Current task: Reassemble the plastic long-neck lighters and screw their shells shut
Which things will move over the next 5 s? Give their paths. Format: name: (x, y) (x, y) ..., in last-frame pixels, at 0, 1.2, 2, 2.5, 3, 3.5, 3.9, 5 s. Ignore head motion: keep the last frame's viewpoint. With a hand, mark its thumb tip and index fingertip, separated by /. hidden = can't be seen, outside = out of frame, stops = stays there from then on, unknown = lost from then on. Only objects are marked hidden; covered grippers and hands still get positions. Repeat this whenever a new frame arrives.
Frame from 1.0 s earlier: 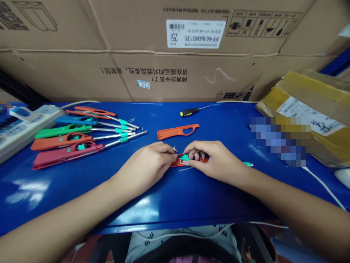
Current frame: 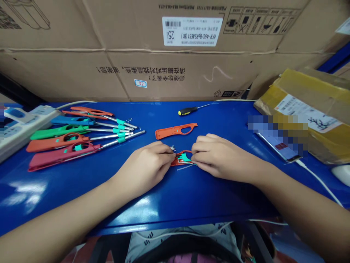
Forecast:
left hand: (174, 160)/(177, 162) (179, 166)/(183, 165) (180, 161)/(186, 150) (179, 161)/(185, 150) (179, 160)/(184, 149) (180, 161)/(184, 150) (182, 167)/(184, 156) (181, 158)/(183, 158)
right hand: (195, 163)/(198, 166) (209, 157)/(212, 161) (210, 155)/(207, 160) (209, 155)/(210, 162) (208, 157)/(209, 159) (197, 154)/(207, 153) (198, 158)/(197, 156) (191, 158)/(192, 159)

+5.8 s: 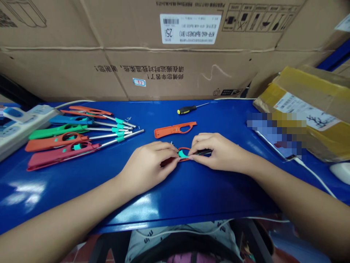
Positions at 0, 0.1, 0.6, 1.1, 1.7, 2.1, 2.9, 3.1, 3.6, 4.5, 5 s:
right hand: (192, 157)/(189, 160) (192, 156)/(190, 161) (190, 157)/(190, 162) (193, 154)/(193, 157) (195, 157)/(193, 158) (194, 158)/(193, 160) (190, 157)/(189, 159) (190, 157)/(190, 161) (190, 161)/(187, 160) (193, 167)/(184, 165) (194, 173)/(187, 168)

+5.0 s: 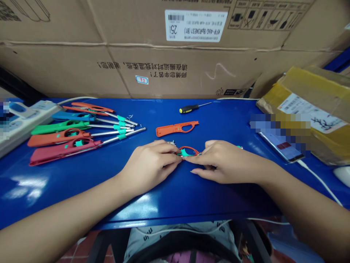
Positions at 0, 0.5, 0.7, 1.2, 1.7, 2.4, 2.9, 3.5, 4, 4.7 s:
green plastic trigger: (184, 153) (185, 153) (185, 153) (186, 154) (186, 155) (187, 154) (187, 154) (187, 154) (188, 154) (194, 151)
left hand: (180, 161)/(182, 163) (181, 162)/(183, 162) (181, 162)/(183, 162) (181, 162)/(185, 160) (181, 162)/(185, 162) (183, 161)/(190, 161) (183, 163)/(193, 160) (183, 164)/(192, 161) (183, 163)/(190, 161) (180, 156)/(181, 153)
right hand: (196, 172)/(188, 167) (196, 172)/(190, 168) (197, 171)/(191, 168) (199, 167)/(194, 165) (203, 169)/(200, 169) (204, 168)/(200, 168) (198, 151)/(196, 151) (195, 156)/(196, 160) (195, 156)/(198, 159) (202, 153)/(203, 155)

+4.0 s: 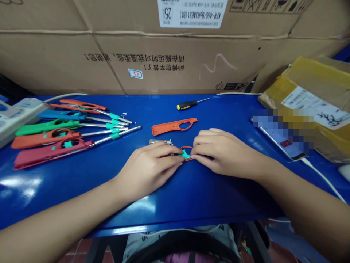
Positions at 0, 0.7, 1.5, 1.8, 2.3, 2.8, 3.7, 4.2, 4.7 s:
green plastic trigger: (185, 154) (192, 151) (193, 153) (193, 152) (194, 152) (198, 151) (202, 151) (196, 152) (196, 153)
clear lighter fuel tank: (160, 142) (161, 141) (162, 140) (169, 146) (169, 150) (171, 151) stops
left hand: (180, 164)/(187, 161) (177, 157)/(178, 153) (161, 143)/(160, 141) (168, 150)/(172, 147) (167, 153)/(171, 150) (169, 157)/(173, 153) (171, 155)/(170, 154) (172, 152)/(178, 147) (174, 153)/(180, 147)
right hand: (193, 156)/(197, 159) (201, 152)/(202, 155) (188, 159)/(186, 159) (188, 158)/(185, 158) (190, 158)/(186, 159) (194, 156)/(192, 157) (198, 156)/(196, 157) (189, 157)/(191, 158) (190, 158)/(187, 160)

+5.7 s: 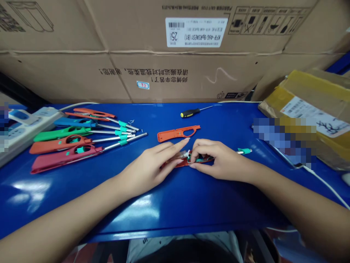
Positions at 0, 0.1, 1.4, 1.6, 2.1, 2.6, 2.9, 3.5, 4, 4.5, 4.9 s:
left hand: (178, 160)/(191, 142) (178, 161)/(189, 147) (179, 166)/(185, 163) (181, 165)/(186, 163) (181, 165)/(187, 164) (181, 165)/(188, 163) (181, 166)/(189, 163) (182, 165)/(189, 161) stops

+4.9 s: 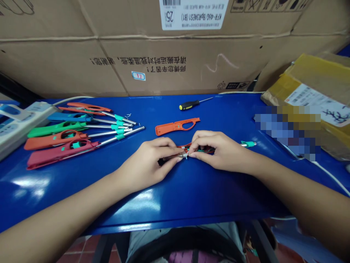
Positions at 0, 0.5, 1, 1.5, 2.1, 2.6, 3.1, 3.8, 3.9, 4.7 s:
open orange long-neck lighter body: (191, 150) (192, 151) (192, 152) (193, 150) (194, 147) (195, 148) (195, 149) (200, 148) (199, 147) (189, 146)
green plastic trigger: (201, 150) (199, 150) (197, 149) (198, 148) (200, 146) (201, 144) (200, 145) (199, 147) (198, 146) (191, 143)
clear lighter fuel tank: (176, 156) (176, 157) (176, 153) (177, 151) (180, 148) (183, 150) (181, 152) (185, 150) (185, 150) (171, 147)
left hand: (181, 159)/(190, 154) (181, 158)/(192, 153) (180, 157)/(183, 148) (180, 164)/(178, 140) (175, 154)/(179, 140) (178, 149)/(180, 140) (177, 150)/(181, 143) (176, 160)/(196, 152) (174, 158)/(194, 152) (164, 132)/(169, 119)
right hand: (191, 155)/(191, 158) (190, 155)/(190, 160) (188, 157)/(187, 153) (187, 153)/(187, 152) (190, 149)/(187, 149) (194, 143)/(191, 143) (190, 150)/(188, 144) (219, 147)/(220, 146) (218, 147)/(221, 147) (211, 143)/(207, 132)

